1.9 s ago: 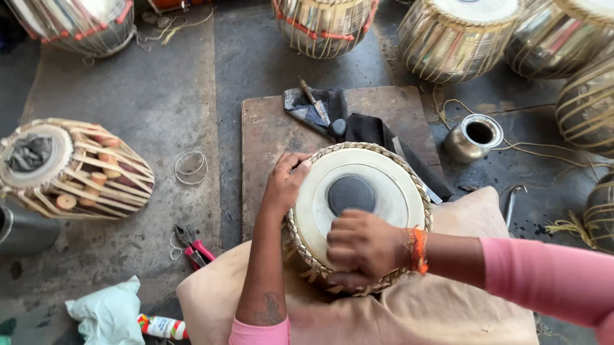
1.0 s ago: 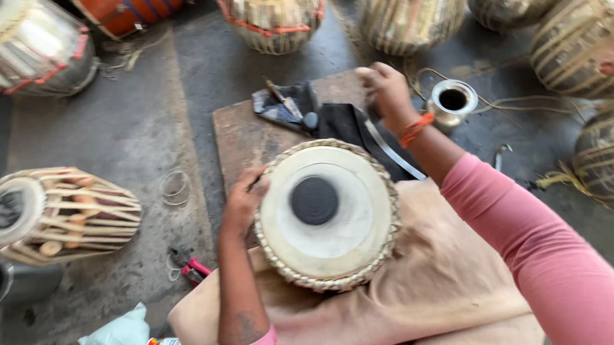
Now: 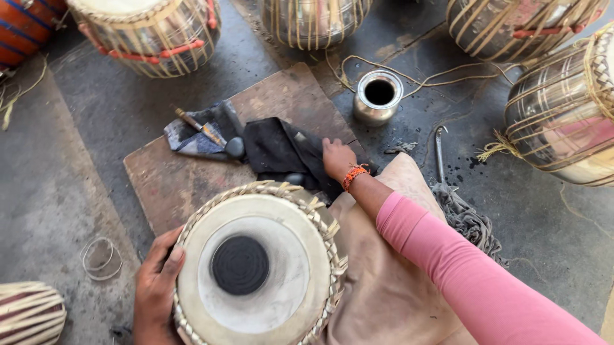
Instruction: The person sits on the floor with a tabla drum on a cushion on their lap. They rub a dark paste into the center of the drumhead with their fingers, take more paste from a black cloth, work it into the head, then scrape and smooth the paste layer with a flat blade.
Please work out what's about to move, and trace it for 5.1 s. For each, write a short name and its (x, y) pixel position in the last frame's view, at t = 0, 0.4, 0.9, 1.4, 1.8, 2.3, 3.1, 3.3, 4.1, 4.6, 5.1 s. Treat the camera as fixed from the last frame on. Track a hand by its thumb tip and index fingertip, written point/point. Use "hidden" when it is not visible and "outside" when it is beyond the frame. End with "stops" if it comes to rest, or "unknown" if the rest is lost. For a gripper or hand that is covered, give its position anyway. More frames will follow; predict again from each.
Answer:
tabla drum with braided rim and black center: (255, 268) (264, 268) (261, 273) (263, 270) (262, 269) (260, 264) (265, 265) stops
flat metal strip blade: (298, 146) (285, 134) (268, 151) stops
black cloth with paste: (293, 153) (293, 153) (301, 155) (306, 147) stops
left hand: (180, 251)/(184, 232) (187, 244)/(189, 226) (185, 247)/(189, 229) (186, 245)/(189, 226) (185, 247)/(188, 229) (181, 256)/(185, 238) (187, 239)/(191, 223) stops
right hand: (320, 152)/(320, 143) (305, 148)/(307, 140) (320, 169)/(325, 159) (338, 111)/(334, 102) (370, 84)/(372, 74) (384, 88)/(385, 86) (331, 170)/(325, 132) (327, 169)/(321, 133) (339, 164)/(316, 135) (340, 156)/(321, 128) (337, 153)/(318, 130)

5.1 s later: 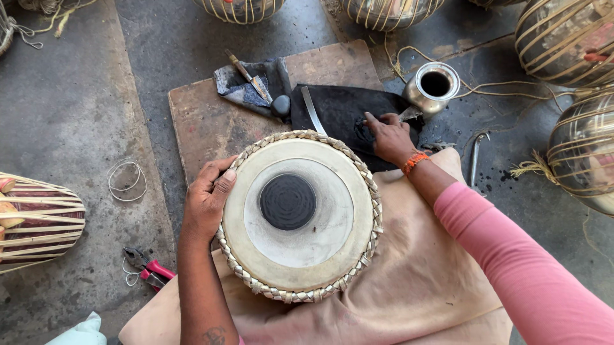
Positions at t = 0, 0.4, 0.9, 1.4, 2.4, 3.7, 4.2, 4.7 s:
tabla drum with braided rim and black center: (298, 216) (299, 216) (295, 217) (274, 199) (296, 216) (295, 214) (291, 209) (297, 207)
left hand: (233, 172)/(236, 158) (231, 172)/(235, 159) (230, 174)/(232, 163) (228, 162)/(231, 144) (230, 172)/(233, 158) (229, 170)/(232, 158) (216, 180)/(216, 175) (240, 149)/(244, 131)
right hand: (376, 138)/(363, 111) (379, 139)/(365, 115) (376, 134)/(366, 112) (370, 133)/(364, 116) (378, 144)/(365, 122) (381, 136)/(364, 110) (390, 138)/(380, 114) (362, 177)/(350, 138)

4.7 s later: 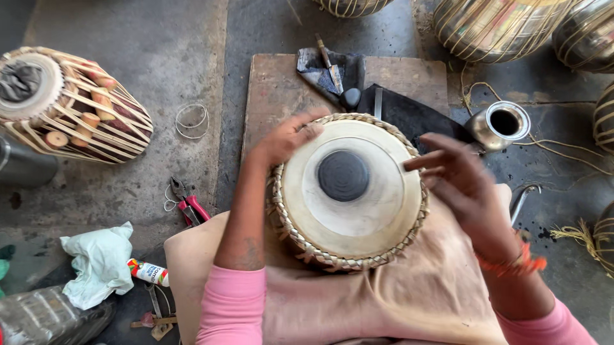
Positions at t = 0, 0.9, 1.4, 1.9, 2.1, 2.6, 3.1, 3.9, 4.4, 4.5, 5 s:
tabla drum with braided rim and black center: (347, 192) (355, 192) (357, 193) (356, 194) (358, 194) (357, 193) (360, 192) stops
left hand: (318, 122)/(324, 109) (327, 135)/(330, 118) (323, 133)/(328, 122) (322, 132)/(328, 122) (321, 133)/(327, 124) (321, 132)/(328, 123) (323, 130)/(329, 121) (324, 129)/(330, 118) (325, 130)/(331, 120) (324, 130)/(330, 120) (317, 127)/(317, 125)
right hand: (425, 181)/(425, 143) (349, 247)/(345, 169) (345, 251)/(344, 173) (344, 233)/(347, 169) (348, 247)/(347, 174) (349, 237)/(351, 173) (339, 241)/(339, 175) (334, 241)/(339, 168) (339, 235)/(347, 169) (342, 236)/(351, 165) (354, 183)/(352, 149)

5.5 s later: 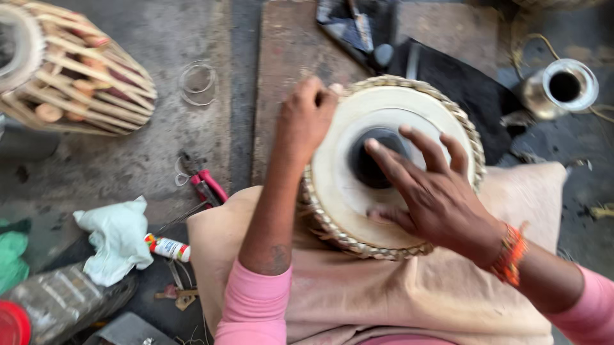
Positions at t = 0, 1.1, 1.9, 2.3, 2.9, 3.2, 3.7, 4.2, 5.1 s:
tabla drum with braided rim and black center: (391, 168) (393, 170) (397, 157) stops
left hand: (341, 87)/(324, 95) (354, 98)/(360, 86) (370, 109)/(361, 69) (372, 112)/(359, 72) stops
right hand: (373, 218)/(372, 150) (381, 225)/(389, 157) (406, 234)/(406, 160) (396, 238)/(403, 159) (386, 255)/(383, 175) (395, 245)/(404, 161) (413, 220)/(422, 159) (401, 220)/(420, 143) (385, 252)/(385, 172)

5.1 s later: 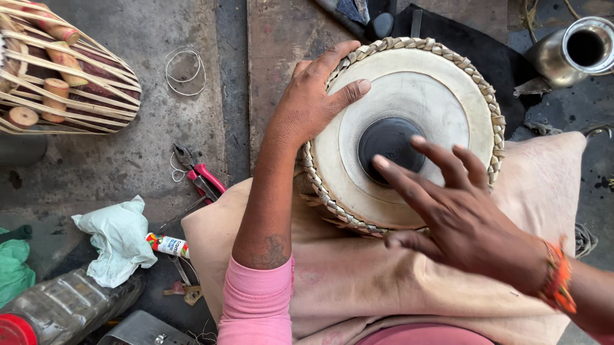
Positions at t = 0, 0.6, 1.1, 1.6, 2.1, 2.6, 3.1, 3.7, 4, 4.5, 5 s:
left hand: (371, 90)/(352, 44) (371, 90)/(352, 44) (374, 90)/(353, 44) (371, 93)/(353, 46) (366, 131)/(367, 135) (358, 110)/(353, 65) (353, 62)/(353, 52) (354, 60)/(348, 60) (352, 60)/(355, 50) (365, 68)/(358, 31) (356, 63)/(357, 38)
right hand: (391, 243)/(388, 157) (392, 234)/(389, 152) (394, 243)/(392, 160) (400, 239)/(405, 152) (433, 186)/(458, 130) (425, 185)/(445, 132) (402, 234)/(393, 159) (389, 219)/(392, 138) (394, 244)/(393, 155) (411, 244)/(404, 157) (407, 248)/(401, 158)

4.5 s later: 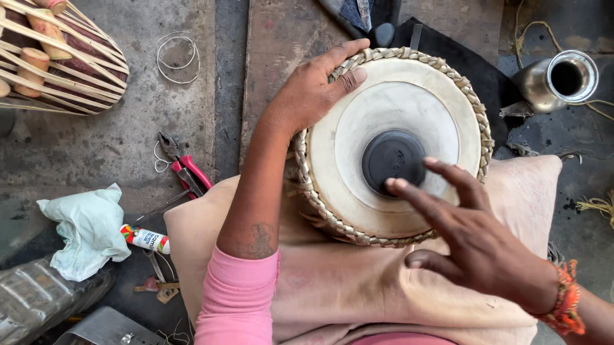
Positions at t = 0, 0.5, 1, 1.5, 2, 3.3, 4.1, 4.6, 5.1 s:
tabla drum with braided rim and black center: (392, 147) (394, 148) (393, 149) (392, 146) (388, 150) (382, 152) stops
left hand: (368, 75)/(363, 38) (359, 69)/(361, 44) (351, 72)/(358, 50) (346, 72)/(351, 50) (360, 73)/(362, 48) (372, 73)/(357, 32) (364, 82)/(366, 51) (363, 81)/(365, 51) (359, 81)/(362, 54)
right hand: (401, 253)/(401, 167) (396, 257)/(397, 168) (388, 260)/(391, 171) (387, 245)/(392, 170) (396, 263)/(394, 177) (413, 238)/(422, 155) (402, 229)/(414, 149) (400, 257)/(404, 165) (395, 262)/(397, 175)

